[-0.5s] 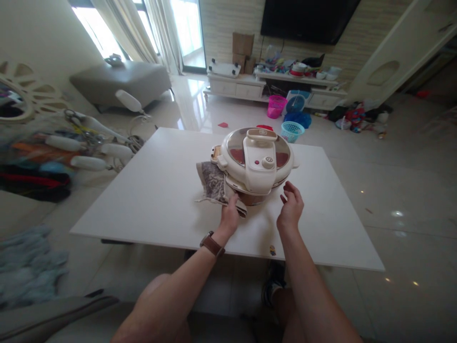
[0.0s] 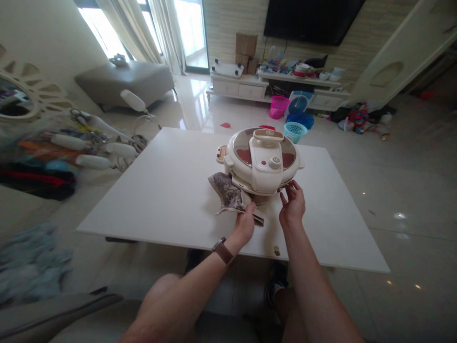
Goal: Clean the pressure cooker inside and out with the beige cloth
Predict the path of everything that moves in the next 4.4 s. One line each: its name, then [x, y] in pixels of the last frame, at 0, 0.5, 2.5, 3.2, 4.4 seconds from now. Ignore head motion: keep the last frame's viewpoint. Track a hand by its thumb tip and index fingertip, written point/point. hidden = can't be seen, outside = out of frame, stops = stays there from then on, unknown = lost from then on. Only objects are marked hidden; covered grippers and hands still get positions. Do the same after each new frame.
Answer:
beige patterned cloth: [223, 185] [223, 186] hidden [202, 162] [323, 179]
right hand: [293, 187]/[293, 181] [295, 188]/[293, 182] [294, 191]/[291, 185] [282, 193]/[271, 196] [314, 184]/[317, 177]

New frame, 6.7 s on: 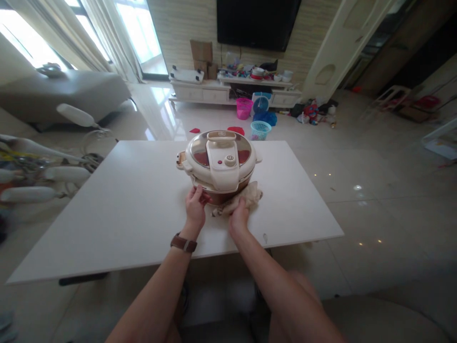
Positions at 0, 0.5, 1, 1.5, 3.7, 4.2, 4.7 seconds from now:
beige patterned cloth: hidden [238, 205] [243, 197] [249, 189] [223, 208] [246, 208] [256, 184]
left hand: [203, 184]/[202, 192] [202, 184]/[201, 192] [203, 185]/[200, 196] [203, 185]/[201, 195] [215, 182]/[211, 193] [215, 181]/[210, 193] [215, 182]/[213, 190]

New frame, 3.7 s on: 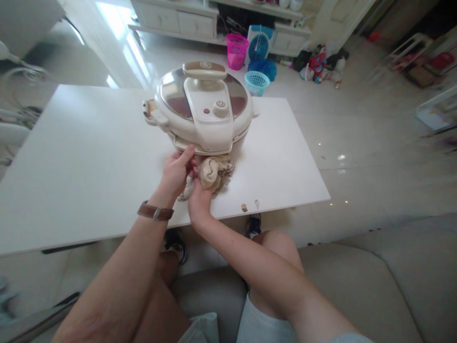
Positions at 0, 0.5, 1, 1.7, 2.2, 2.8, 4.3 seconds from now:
beige patterned cloth: [210, 174] [236, 174] [249, 147] [248, 151] [254, 141] [249, 126] [249, 153]
cream and brown pressure cooker: [204, 110] [204, 110] [204, 110] [197, 125] [189, 131] [188, 131] [191, 129]
left hand: [196, 142]/[193, 156] [196, 140]/[192, 157] [196, 141]/[195, 153] [167, 144]/[169, 159] [133, 137]/[138, 147] [145, 161]/[147, 158] [198, 171]/[169, 160]
right hand: [196, 172]/[198, 165] [245, 159]/[237, 155] [245, 147]/[247, 141] [247, 147]/[246, 142] [254, 143]/[255, 135] [240, 143]/[244, 130] [258, 148]/[250, 140]

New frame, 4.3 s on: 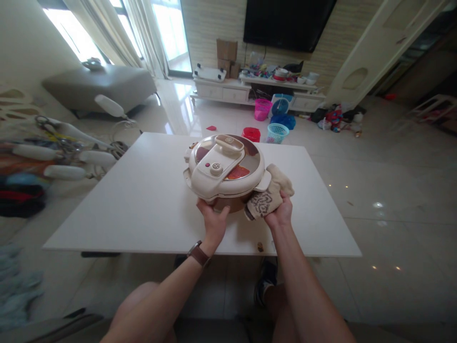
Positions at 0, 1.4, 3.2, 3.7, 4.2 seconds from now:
beige patterned cloth: [270, 193] [243, 216] [219, 218] [236, 225] [232, 222]
cream and brown pressure cooker: [227, 171] [220, 167] [222, 161] stops
left hand: [226, 204]/[205, 192] [193, 186]/[191, 181] [185, 186]/[191, 189] unknown
right hand: [278, 190]/[272, 182] [256, 206]/[248, 201] [236, 211]/[229, 202] [255, 207]/[248, 201] [254, 199]/[250, 194]

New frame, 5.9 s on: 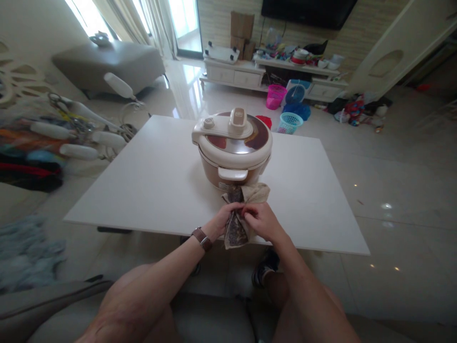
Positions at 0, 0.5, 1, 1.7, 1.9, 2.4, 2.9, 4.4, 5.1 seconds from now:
beige patterned cloth: [241, 212] [247, 216] [247, 223] [244, 213] [247, 221] [196, 187] [197, 139] [194, 166] [200, 177]
right hand: [246, 214]/[241, 220] [257, 198]/[261, 210] [260, 196]/[258, 199] [250, 198]/[251, 204] [249, 192]/[247, 193] [283, 179]/[279, 179] [263, 184]/[261, 183] [260, 184]/[258, 184] [268, 183]/[266, 184]

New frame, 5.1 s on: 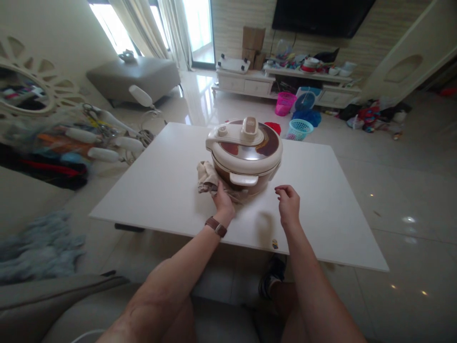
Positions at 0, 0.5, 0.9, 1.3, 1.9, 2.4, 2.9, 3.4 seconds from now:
beige patterned cloth: [211, 181] [245, 202] [208, 175] [237, 157] [203, 163] [233, 193] [205, 165] [219, 159]
left hand: [220, 181]/[218, 179] [248, 196]/[246, 195] [216, 174]/[213, 170] [246, 182]/[243, 167] [213, 168]/[211, 165] [242, 194]/[240, 192] [214, 170]/[212, 165] [232, 177]/[229, 172]

